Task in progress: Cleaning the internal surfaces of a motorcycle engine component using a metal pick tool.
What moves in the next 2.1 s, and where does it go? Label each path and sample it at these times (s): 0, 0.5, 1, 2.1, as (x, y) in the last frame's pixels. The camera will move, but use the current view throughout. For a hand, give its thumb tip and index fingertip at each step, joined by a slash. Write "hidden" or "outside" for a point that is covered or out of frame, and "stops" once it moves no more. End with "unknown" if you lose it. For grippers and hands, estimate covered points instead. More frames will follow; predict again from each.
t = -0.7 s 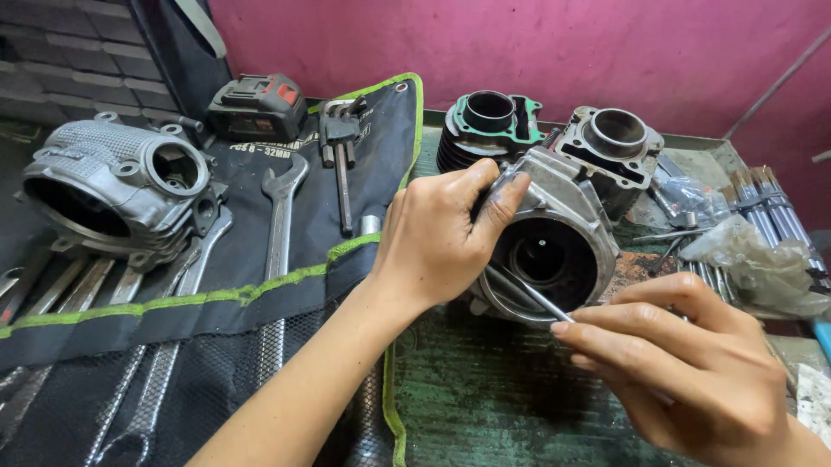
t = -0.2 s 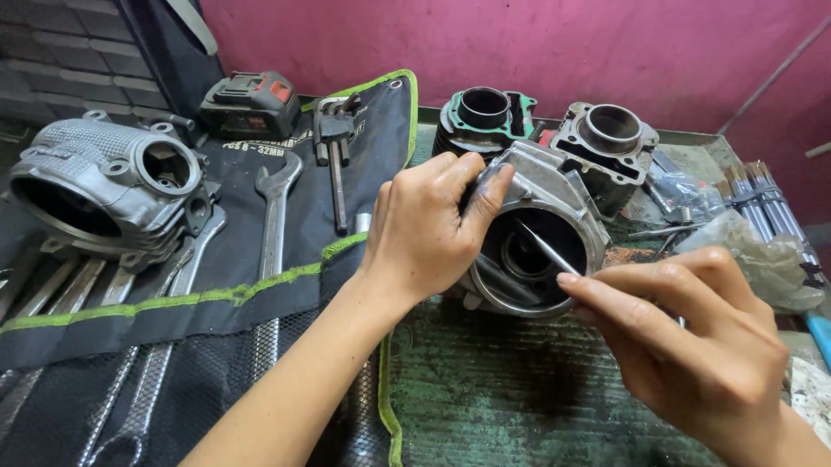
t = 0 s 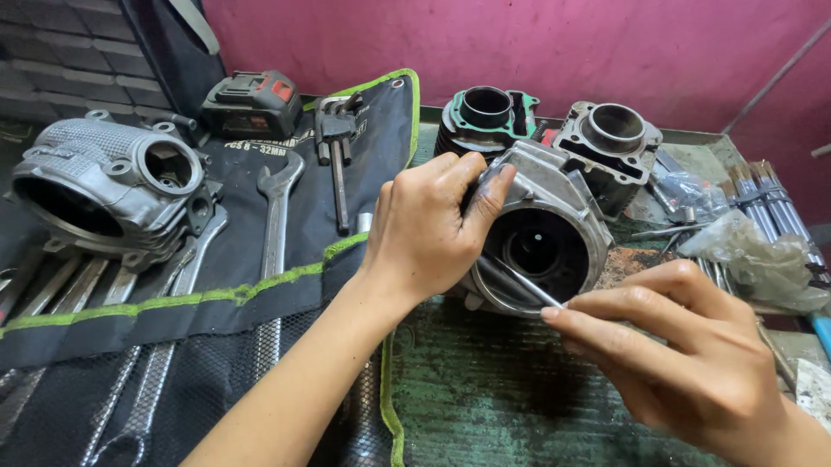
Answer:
thin metal pick tool: (530, 285) (558, 252) (564, 244) (559, 248)
left hand: (509, 175)/(471, 200) (509, 176)/(466, 197) (499, 165)/(472, 177) (499, 168)/(472, 180)
right hand: (571, 339)/(549, 311) (606, 292)/(576, 277) (606, 279)/(584, 270) (593, 291)/(579, 271)

